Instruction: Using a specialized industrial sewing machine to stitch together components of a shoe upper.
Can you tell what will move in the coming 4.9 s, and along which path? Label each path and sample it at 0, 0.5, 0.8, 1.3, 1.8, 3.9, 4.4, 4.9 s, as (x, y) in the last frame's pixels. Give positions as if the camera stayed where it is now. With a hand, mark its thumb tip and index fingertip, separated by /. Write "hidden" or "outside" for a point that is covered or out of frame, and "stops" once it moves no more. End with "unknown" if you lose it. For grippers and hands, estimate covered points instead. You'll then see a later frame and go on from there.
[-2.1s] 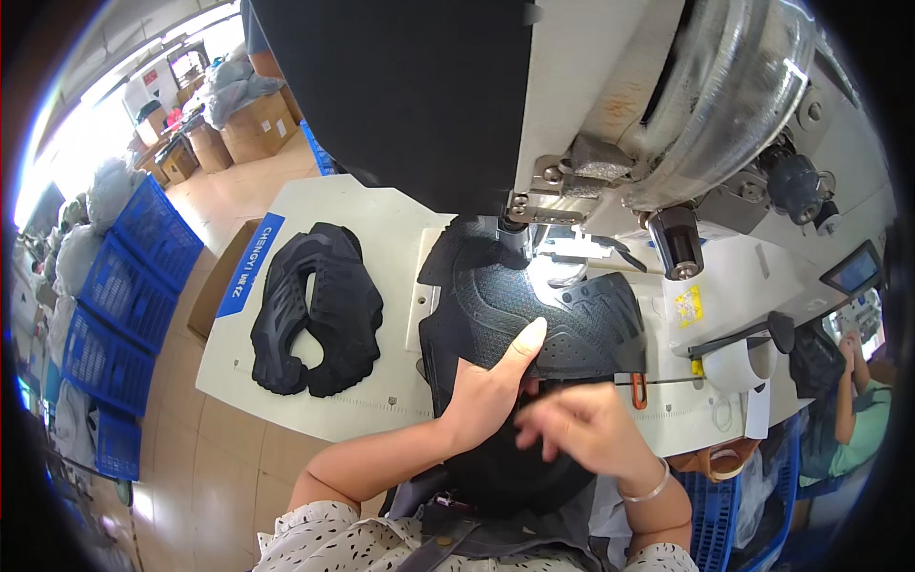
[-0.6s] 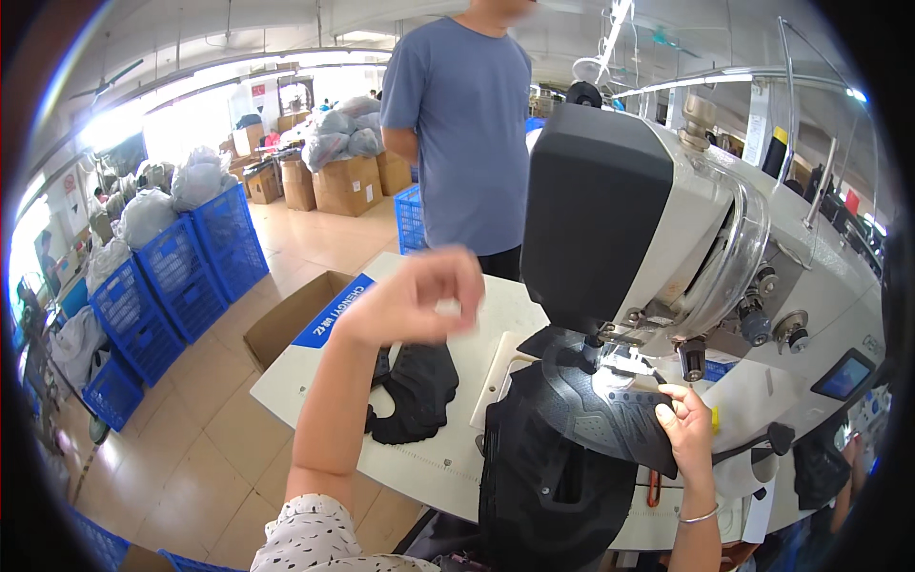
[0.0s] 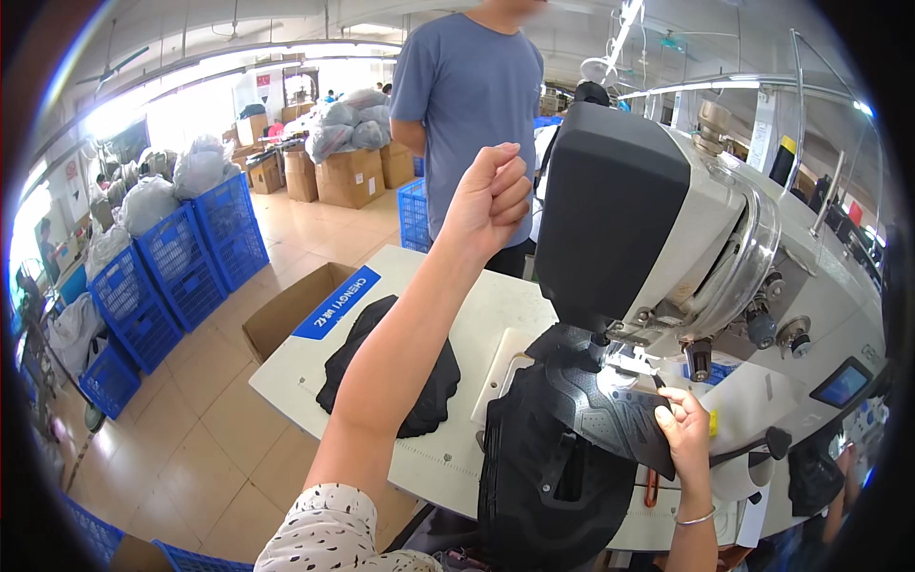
left hand: (507, 145)/(492, 171) (504, 197)/(486, 221) (503, 448)/(502, 472) (591, 421)/(590, 457) (594, 399)/(588, 433) (594, 398)/(590, 410) (594, 393)/(589, 404) (591, 391)/(584, 424)

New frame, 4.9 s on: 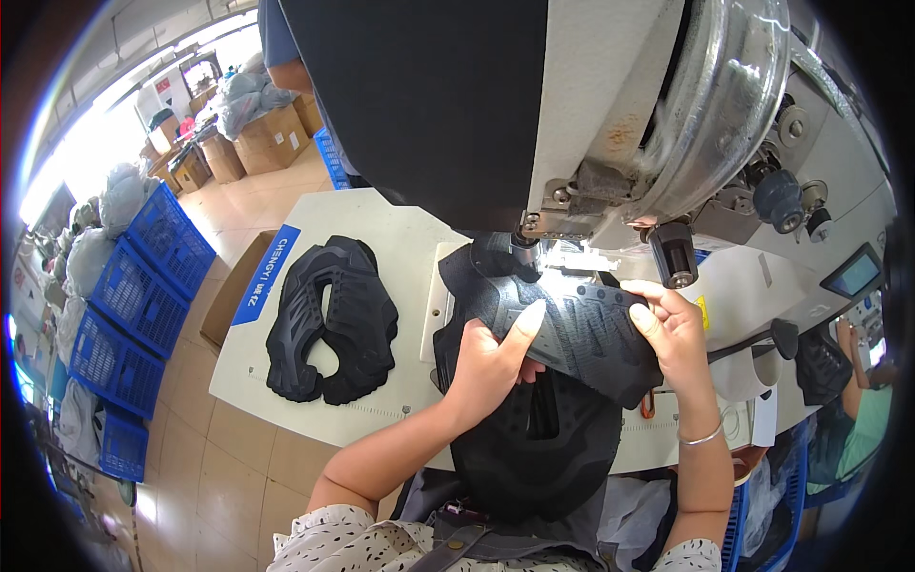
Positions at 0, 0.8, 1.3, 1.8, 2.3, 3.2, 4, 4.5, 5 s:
black shoe upper: (550, 317) (539, 323) (551, 323) (534, 330) (530, 301) (527, 270) (334, 319) stops
left hand: (537, 306)/(539, 347) (557, 363)/(566, 373) (521, 355)/(533, 350) (477, 368)/(486, 370) (477, 314)/(482, 319) (449, 254)/(463, 265) (292, 302)/(285, 306) (487, 424)/(457, 349) (494, 419)/(461, 357)
right hand: (636, 309)/(628, 289) (625, 365)/(616, 335) (658, 317)/(649, 308) (636, 394)/(637, 370) (644, 347)/(635, 338) (644, 310)/(634, 302) (615, 371)/(630, 339) (620, 362)/(625, 338) (595, 417)/(642, 369)

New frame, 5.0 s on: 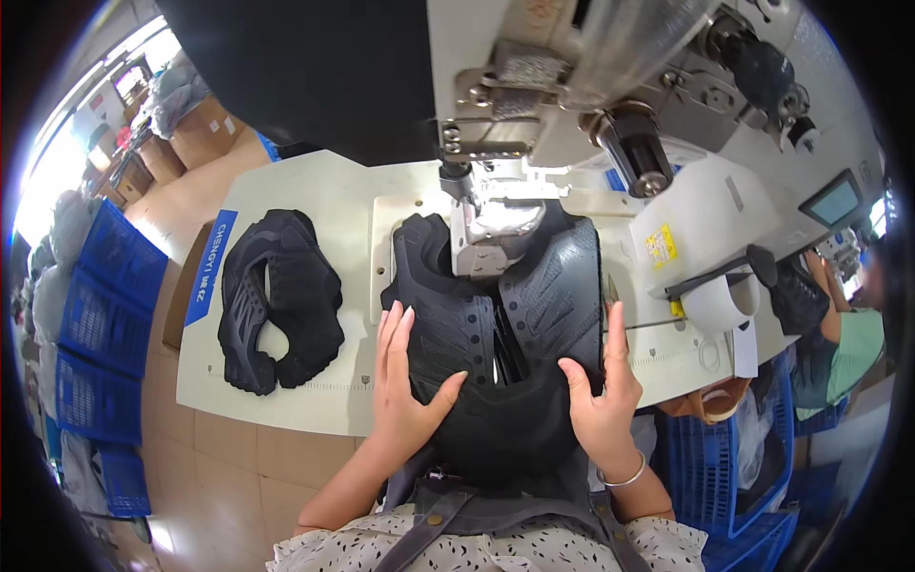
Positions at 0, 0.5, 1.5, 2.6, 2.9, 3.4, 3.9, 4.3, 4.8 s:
black shoe upper: (500, 346) (498, 347) (496, 316) (508, 305) (514, 299) (512, 274) (515, 249) (508, 254) (501, 266)
left hand: (458, 377)/(410, 315) (455, 377)/(416, 319) (454, 310)/(467, 270) (472, 317)/(482, 327) (469, 312)/(476, 336) (463, 266)/(464, 295) (445, 211)/(459, 204) (457, 270)/(468, 275) (487, 282)/(495, 303)
right hand: (567, 362)/(611, 306) (570, 368)/(577, 320) (597, 293)/(582, 264) (593, 310)/(600, 261) (603, 316)/(595, 295) (598, 275)/(590, 262) (580, 255)/(571, 251) (551, 291)/(541, 281) (508, 361)/(498, 374)

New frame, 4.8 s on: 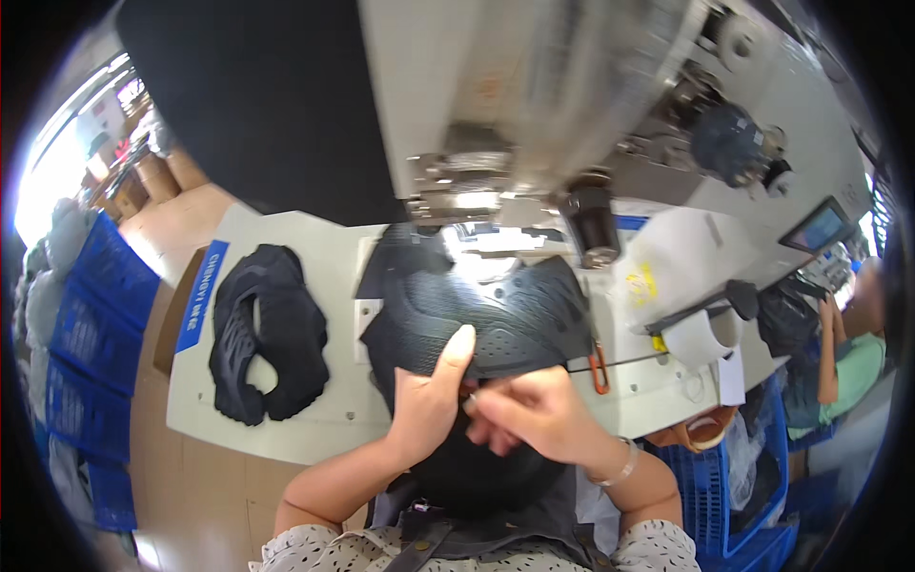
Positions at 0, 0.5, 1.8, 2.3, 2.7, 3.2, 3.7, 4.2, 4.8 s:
black shoe upper: (479, 312) (474, 309) (481, 311) (465, 312) (492, 305) (497, 321) (499, 337) (485, 324) (484, 326)
left hand: (463, 329)/(471, 349) (456, 320)/(453, 340) (428, 299)/(435, 324) (471, 348)/(484, 356) (485, 341)/(472, 376) (492, 392)/(499, 395) (460, 389)/(466, 387) (443, 387)/(455, 383) (437, 386)/(445, 384)
right hand: (484, 404)/(475, 415) (581, 282)/(570, 264) (577, 298)/(573, 269) (569, 262)/(585, 221) (612, 244)/(592, 232) (589, 324)/(583, 291) (583, 338)/(578, 307) (589, 337)/(585, 315) (592, 332)/(585, 312)

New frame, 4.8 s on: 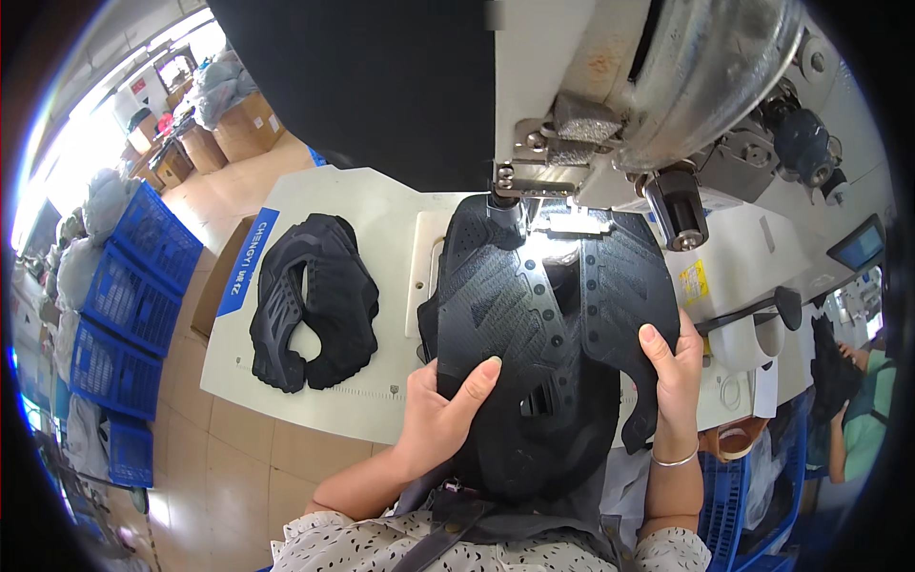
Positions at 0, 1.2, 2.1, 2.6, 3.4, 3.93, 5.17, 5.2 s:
black shoe upper: (543, 307) (540, 302) (523, 271) (516, 248) (499, 237) (264, 291) (314, 305) (314, 305)
left hand: (491, 364)/(498, 363) (476, 348)/(485, 346) (454, 285)/(459, 297) (459, 236)/(462, 251) (461, 181)/(478, 182) (259, 321)/(249, 270) (463, 390)/(422, 321) (501, 412)/(458, 336)
right hand: (647, 324)/(641, 303) (647, 321)/(641, 298) (637, 304)/(634, 283) (633, 261)/(625, 246) (623, 241)/(613, 240) (639, 298)/(635, 277) (603, 375)/(632, 331) (604, 375)/(634, 330)

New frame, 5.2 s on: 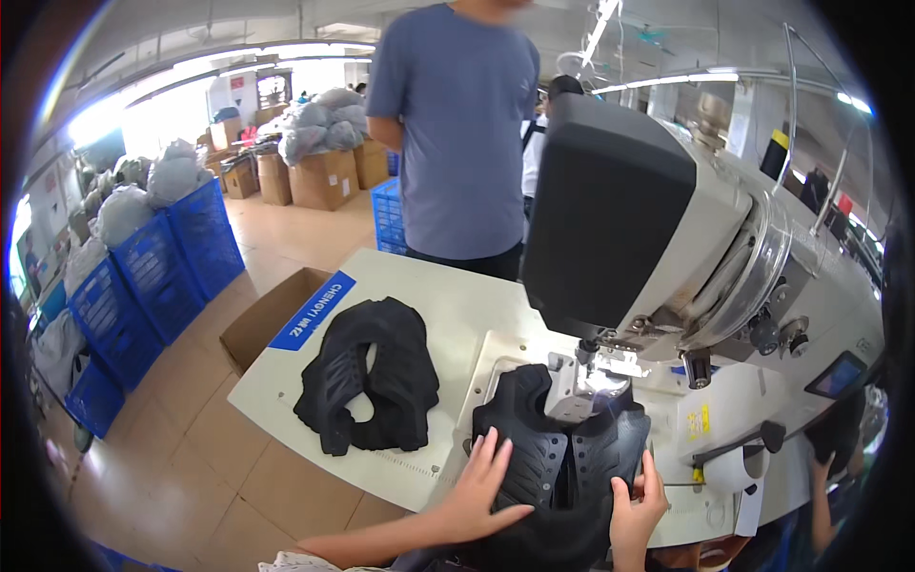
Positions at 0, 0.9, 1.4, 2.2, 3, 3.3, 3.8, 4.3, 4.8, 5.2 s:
black shoe upper: (558, 466) (558, 466) (558, 466) (569, 459) (577, 443) (583, 442) (590, 411) (593, 410) (580, 409) (568, 413)
left hand: (530, 502)/(510, 436) (516, 502)/(502, 440) (516, 502)/(506, 440) (547, 437)/(568, 420) (559, 420)/(576, 412) (559, 439)/(546, 466) (563, 388)/(561, 404) (556, 368)/(563, 374) (589, 437)/(587, 452) (574, 412)/(573, 421)
right hand: (614, 487)/(645, 453) (617, 481)/(640, 449) (612, 491)/(624, 470) (644, 451)/(636, 433) (648, 451)/(652, 422) (644, 457)/(643, 436) (647, 412)/(643, 401) (620, 428)/(611, 427) (590, 459)/(574, 463) (649, 412)/(651, 396)

